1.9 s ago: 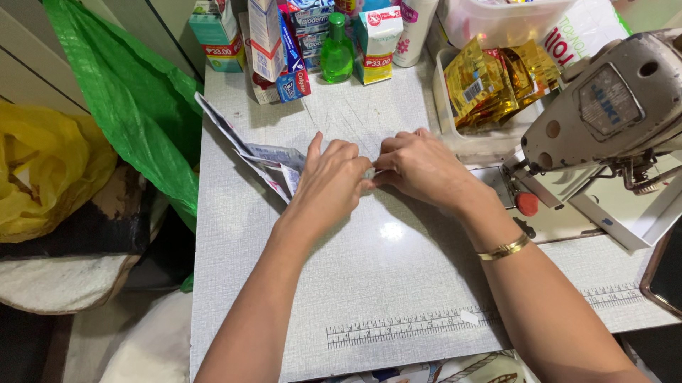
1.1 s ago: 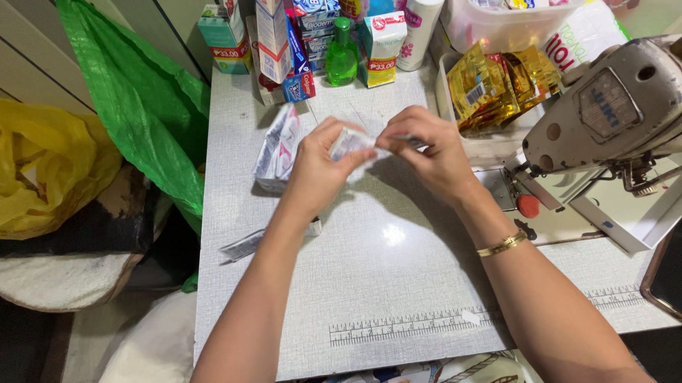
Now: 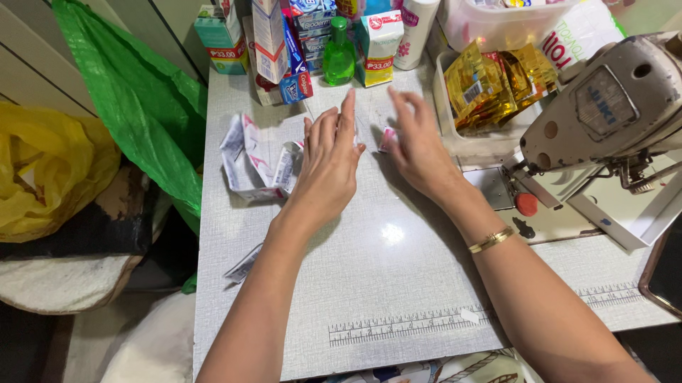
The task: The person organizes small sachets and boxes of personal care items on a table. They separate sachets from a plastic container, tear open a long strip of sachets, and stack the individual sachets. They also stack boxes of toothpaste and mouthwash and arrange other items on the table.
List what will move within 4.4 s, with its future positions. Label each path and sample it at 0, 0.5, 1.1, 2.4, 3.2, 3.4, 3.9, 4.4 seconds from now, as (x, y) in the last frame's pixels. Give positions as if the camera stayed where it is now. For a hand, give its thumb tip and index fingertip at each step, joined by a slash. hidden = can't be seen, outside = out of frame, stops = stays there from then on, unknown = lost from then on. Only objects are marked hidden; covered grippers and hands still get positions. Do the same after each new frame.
long strip of white and pink sachets: (261, 176) (259, 182) (244, 188) (259, 190) (232, 205) (233, 205) (220, 214) (225, 216)
white and pink Rexona sachet: (388, 138) (383, 144) (378, 151) stops
white and pink Rexona sachet: hidden hidden hidden hidden hidden hidden (388, 148) (398, 116)
left hand: (361, 145)/(350, 92) (367, 180)/(353, 97) (359, 168)/(353, 156) (370, 148)/(373, 158) (370, 196)/(361, 190) (364, 187)/(365, 183) (352, 141)/(345, 156) (333, 131)/(332, 118)
right hand: (383, 134)/(389, 85) (374, 158)/(360, 149) (386, 164)/(376, 134) (369, 169)/(383, 167) (373, 194)/(378, 183) (368, 192)/(373, 183) (364, 147)/(365, 145) (406, 123)/(404, 115)

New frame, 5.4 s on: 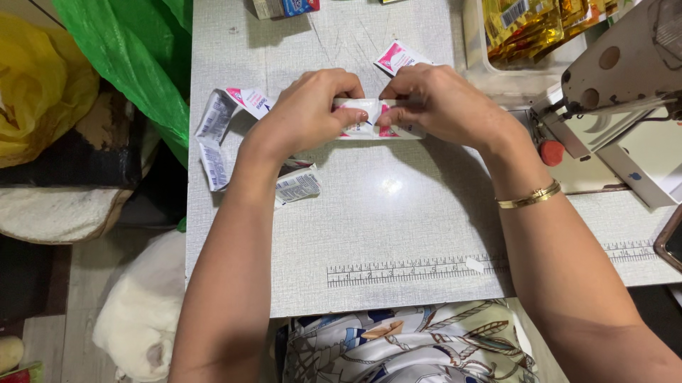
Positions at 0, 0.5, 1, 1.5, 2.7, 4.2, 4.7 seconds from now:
long strip of white and pink sachets: (229, 128) (242, 124) (250, 121) (243, 120) (246, 96) (271, 91) (280, 88)
white and pink Rexona sachet: hidden hidden hidden hidden hidden (407, 69) (410, 85)
left hand: (365, 118)/(359, 110) (387, 120)/(376, 137) (384, 96)/(372, 119) (389, 89)/(381, 102) (379, 118)/(376, 124) (376, 70)/(383, 73) (388, 115)/(391, 109)
right hand: (380, 123)/(380, 102) (371, 139)/(375, 132) (369, 120)/(394, 114) (381, 102)/(394, 111) (385, 117)/(401, 120) (395, 61)/(395, 63) (396, 85)/(388, 87)

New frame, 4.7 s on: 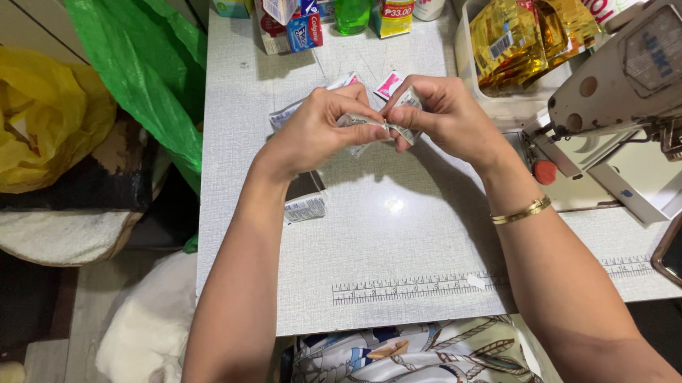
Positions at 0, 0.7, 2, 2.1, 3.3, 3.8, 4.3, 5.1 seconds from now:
long strip of white and pink sachets: (288, 115) (289, 102) (268, 115) (267, 113) (280, 106) (317, 104) (294, 99) (357, 140)
white and pink Rexona sachet: hidden hidden hidden hidden (394, 129) (426, 77) (431, 83) (439, 95)
left hand: (386, 139)/(389, 133) (379, 124)/(360, 75) (345, 141)/(359, 160) (350, 138)/(365, 154) (376, 141)/(380, 133) (361, 95)/(372, 92) (382, 127)/(398, 105) (366, 127)/(356, 116)
right hand: (393, 112)/(385, 113) (380, 103)/(374, 71) (371, 155)/(391, 145) (371, 152)/(392, 145) (379, 136)/(388, 134) (409, 80)/(409, 65) (396, 89)/(379, 89) (377, 129)/(366, 104)

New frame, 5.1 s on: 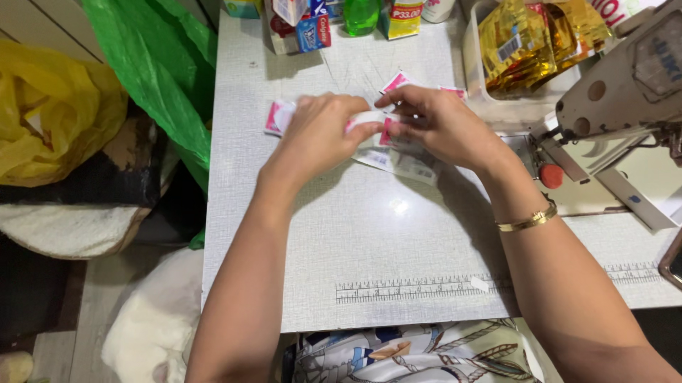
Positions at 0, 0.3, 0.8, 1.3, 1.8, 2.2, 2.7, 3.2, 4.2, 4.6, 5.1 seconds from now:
long strip of white and pink sachets: (368, 144) (370, 148) (380, 176) (390, 174) (342, 139) (348, 133) (371, 159) (396, 185) (358, 137) (358, 130) (366, 148)
white and pink Rexona sachet: hidden hidden hidden (395, 132) (442, 61) (432, 76) (419, 96) stops
white and pink Rexona sachet: hidden hidden hidden hidden hidden hidden hidden (388, 154) (438, 72) (427, 75) (410, 78)
left hand: (376, 131)/(367, 120) (380, 141)/(373, 131) (391, 143)/(385, 158) (377, 102)/(373, 124) (319, 74)/(318, 107) (340, 73)/(356, 62) (375, 141)/(372, 145) (383, 133)/(381, 143) (338, 78)/(332, 111) (342, 87)/(355, 64) (361, 139)/(363, 139)
right hand: (387, 134)/(377, 109) (384, 149)/(393, 140) (381, 158)/(393, 160) (387, 127)/(385, 133) (440, 72)/(428, 55) (383, 121)/(383, 84) (382, 162)/(386, 154) (375, 148)/(380, 148) (433, 75)/(427, 75) (392, 104)/(393, 66) (393, 135)/(386, 125)

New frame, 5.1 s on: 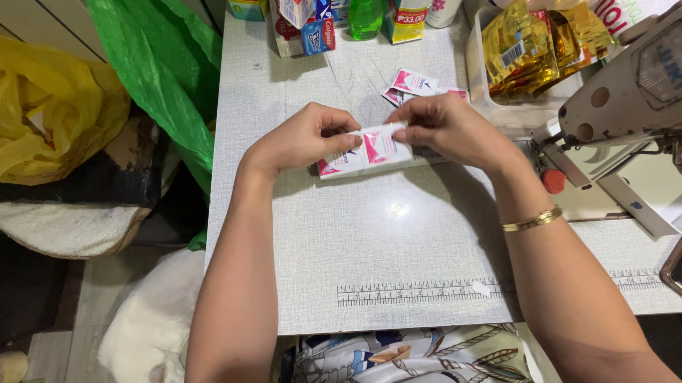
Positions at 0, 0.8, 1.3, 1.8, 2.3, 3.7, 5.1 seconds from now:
long strip of white and pink sachets: (368, 151) (369, 169) (368, 149) (358, 147) (365, 147) (376, 148) (386, 121)
white and pink Rexona sachet: hidden (393, 169) (395, 148) (447, 76) hidden (417, 96) hidden
left hand: (363, 142)/(364, 142) (385, 148)/(379, 156) (376, 115)/(376, 130) (346, 97)/(340, 120) (354, 86)/(362, 80) (388, 110)/(378, 134) (378, 134)/(382, 119)
right hand: (395, 139)/(388, 128) (374, 164)/(385, 167) (382, 132)/(381, 138) (448, 71)/(437, 70) (394, 106)/(400, 56) (380, 134)/(406, 144) (405, 103)/(417, 48)

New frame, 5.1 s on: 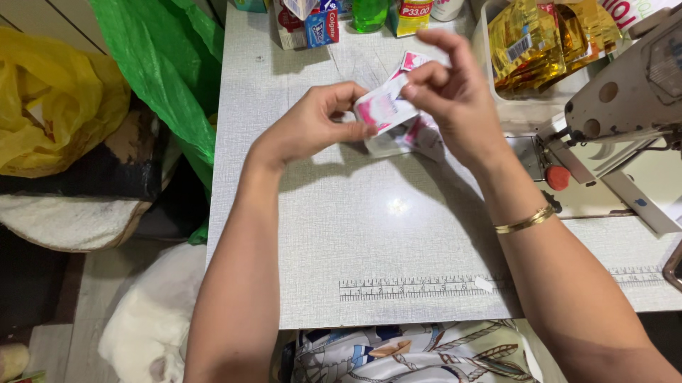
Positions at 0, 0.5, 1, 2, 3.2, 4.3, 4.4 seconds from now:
long strip of white and pink sachets: (386, 115) (374, 143) (378, 151) (299, 107) (372, 130) stops
white and pink Rexona sachet: hidden hidden (397, 155) (427, 80) (421, 88) stops
left hand: (378, 127)/(382, 113) (373, 136)/(374, 138) (387, 130)/(387, 138) (307, 63)/(313, 83) (376, 131)/(374, 129) (383, 106)/(386, 109) (376, 108)/(375, 108)
right hand: (406, 96)/(417, 39) (383, 166)/(380, 132) (375, 144)/(388, 140) (426, 78)/(419, 65) (377, 145)/(392, 130) (381, 129)/(394, 125) (382, 132)/(388, 125)

